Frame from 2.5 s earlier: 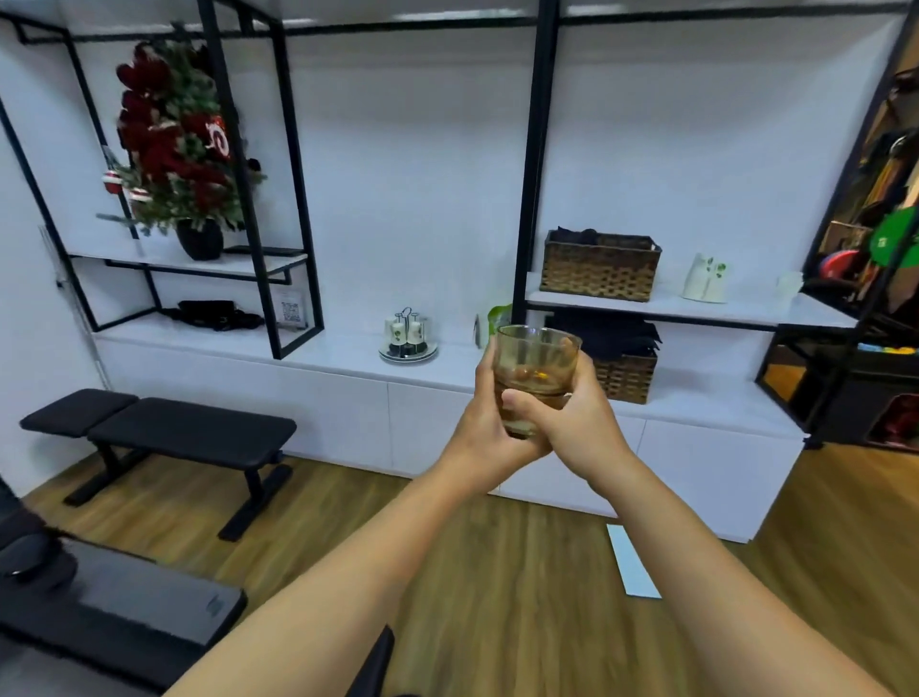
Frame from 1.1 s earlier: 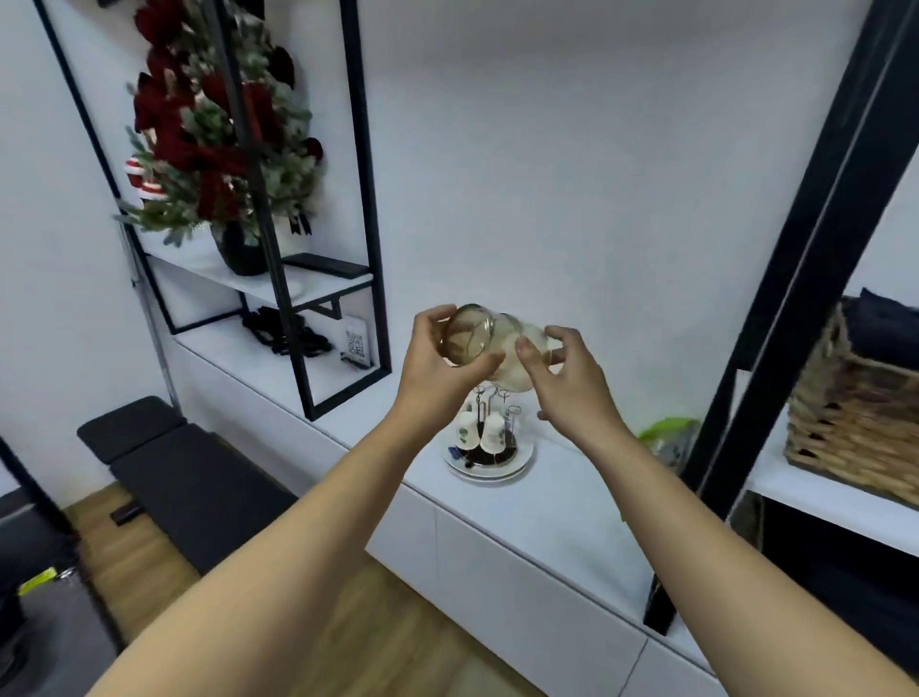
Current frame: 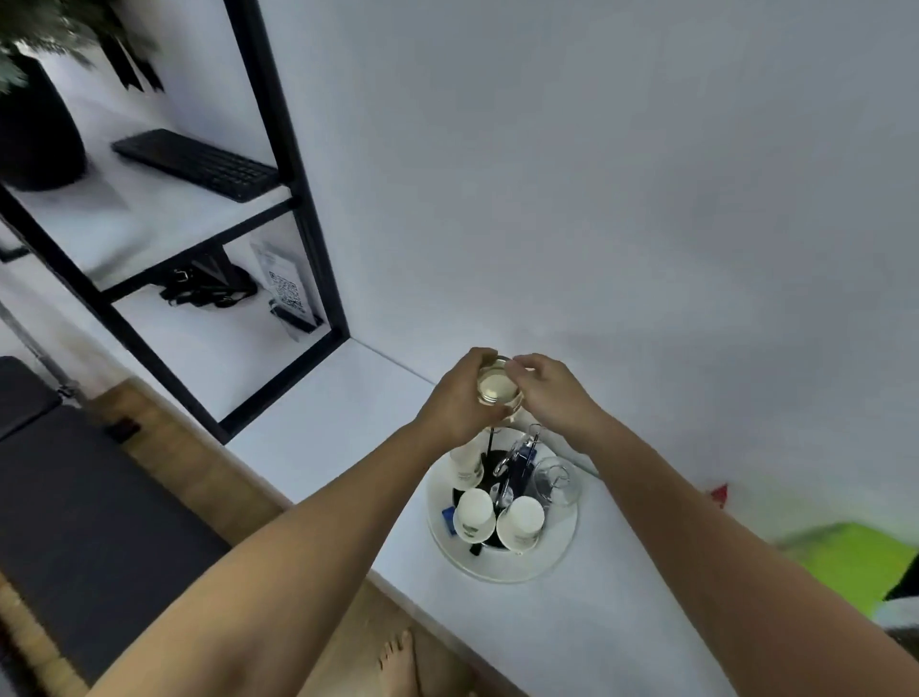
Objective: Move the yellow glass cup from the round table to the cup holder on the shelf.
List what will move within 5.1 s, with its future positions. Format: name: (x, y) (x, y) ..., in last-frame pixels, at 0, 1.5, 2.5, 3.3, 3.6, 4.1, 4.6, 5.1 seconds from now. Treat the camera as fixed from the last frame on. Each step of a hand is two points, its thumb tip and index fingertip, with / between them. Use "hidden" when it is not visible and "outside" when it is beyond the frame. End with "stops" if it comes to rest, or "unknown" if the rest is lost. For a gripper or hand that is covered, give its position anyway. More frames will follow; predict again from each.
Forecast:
yellow glass cup: (498, 385) (499, 425) (516, 418) hidden hidden hidden hidden hidden
left hand: (510, 413)/(495, 359) (504, 450)/(502, 410) (432, 194)/(435, 144) unknown
right hand: (505, 361)/(505, 365) (507, 413)/(506, 429) (489, 158)/(478, 141) unknown

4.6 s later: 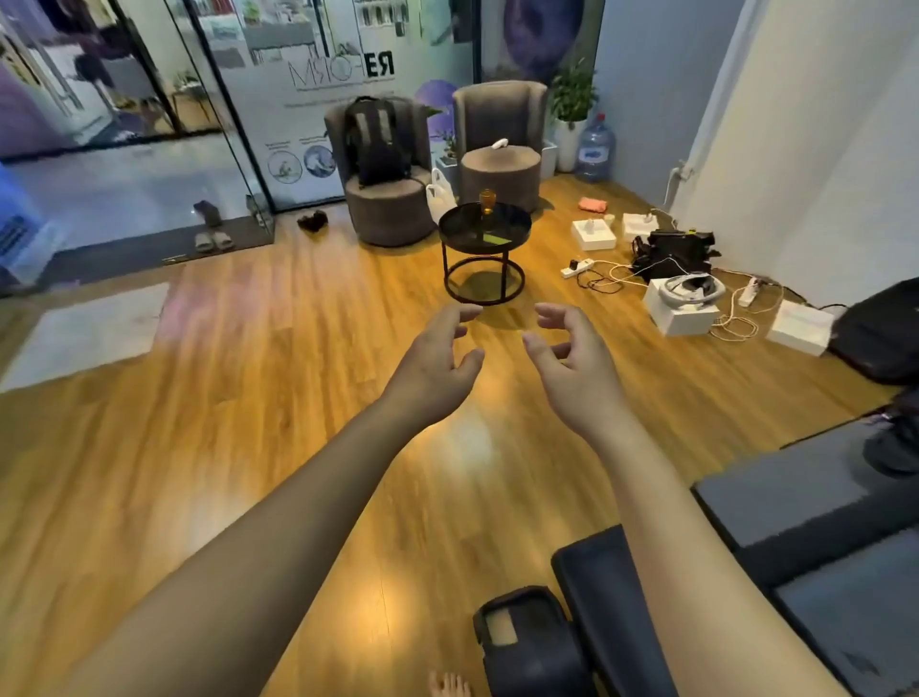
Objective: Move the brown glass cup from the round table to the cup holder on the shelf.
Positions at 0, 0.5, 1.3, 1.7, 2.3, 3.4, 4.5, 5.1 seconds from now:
brown glass cup: (488, 201) (488, 201) (488, 201) (488, 201) (488, 201) (488, 200) (534, 31) (554, 21)
left hand: (484, 347)/(481, 307) (423, 240)/(422, 215) (435, 159)/(436, 147) (456, 138)/(456, 129) (476, 153)/(474, 146) (489, 202)/(487, 197) (537, 44)/(533, 23) (554, 40)/(555, 14)
right hand: (530, 328)/(539, 301) (445, 221)/(454, 207) (448, 144)/(456, 140) (468, 123)/(474, 121) (484, 139)/(489, 136) (482, 197)/(497, 191) (520, 23)/(542, 14) (538, 9)/(564, 0)

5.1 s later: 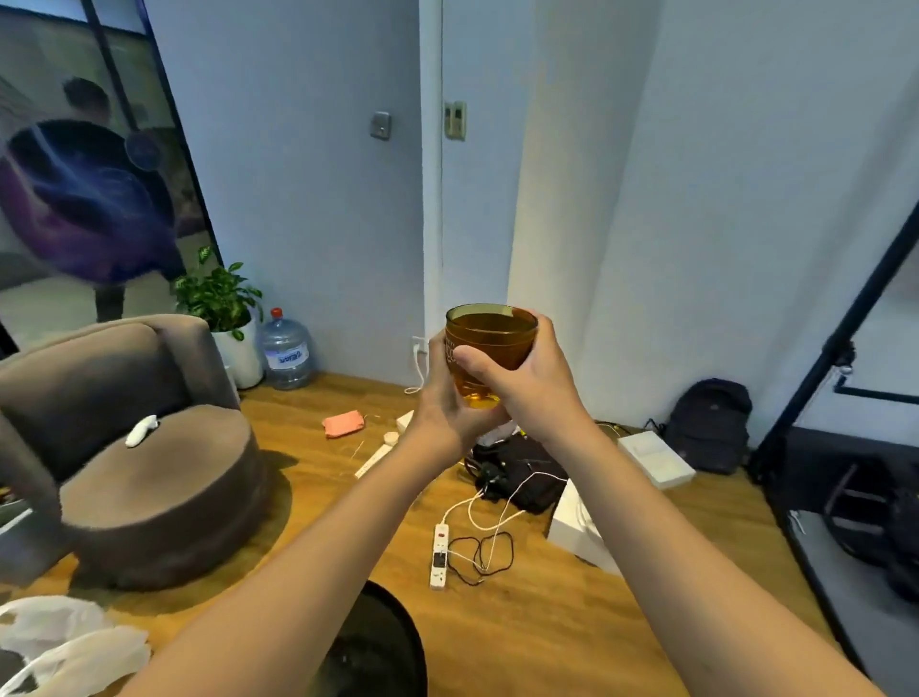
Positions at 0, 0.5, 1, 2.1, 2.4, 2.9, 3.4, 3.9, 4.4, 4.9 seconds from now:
brown glass cup: (490, 352) (814, 491) hidden hidden hidden hidden hidden hidden hidden hidden
left hand: (520, 399)/(470, 329) (834, 580)/(787, 448) unknown
right hand: (461, 349)/(511, 303) (779, 487)/(846, 450) unknown

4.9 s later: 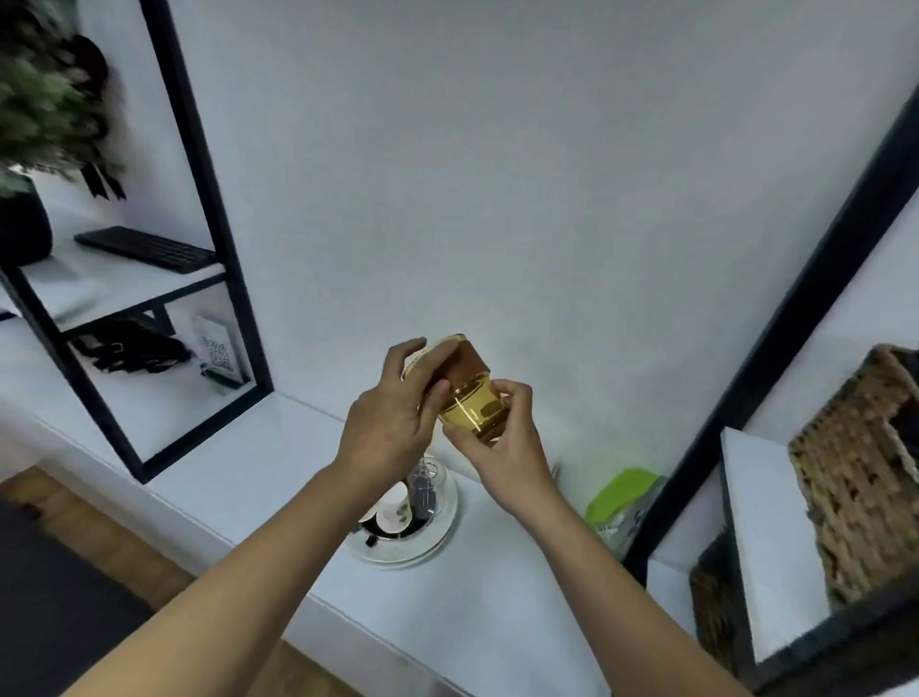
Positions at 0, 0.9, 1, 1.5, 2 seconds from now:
brown glass cup: (464, 387) (429, 402) (429, 407) (423, 431) (421, 439)
left hand: (444, 377)/(450, 338) (408, 404)/(428, 388) (410, 408)/(427, 395) (411, 441)/(425, 417) (413, 448)/(417, 436)
right hand: (446, 427)/(487, 389) (417, 409)/(446, 386) (417, 412)/(446, 389) (408, 443)/(434, 419) (415, 453)/(434, 422)

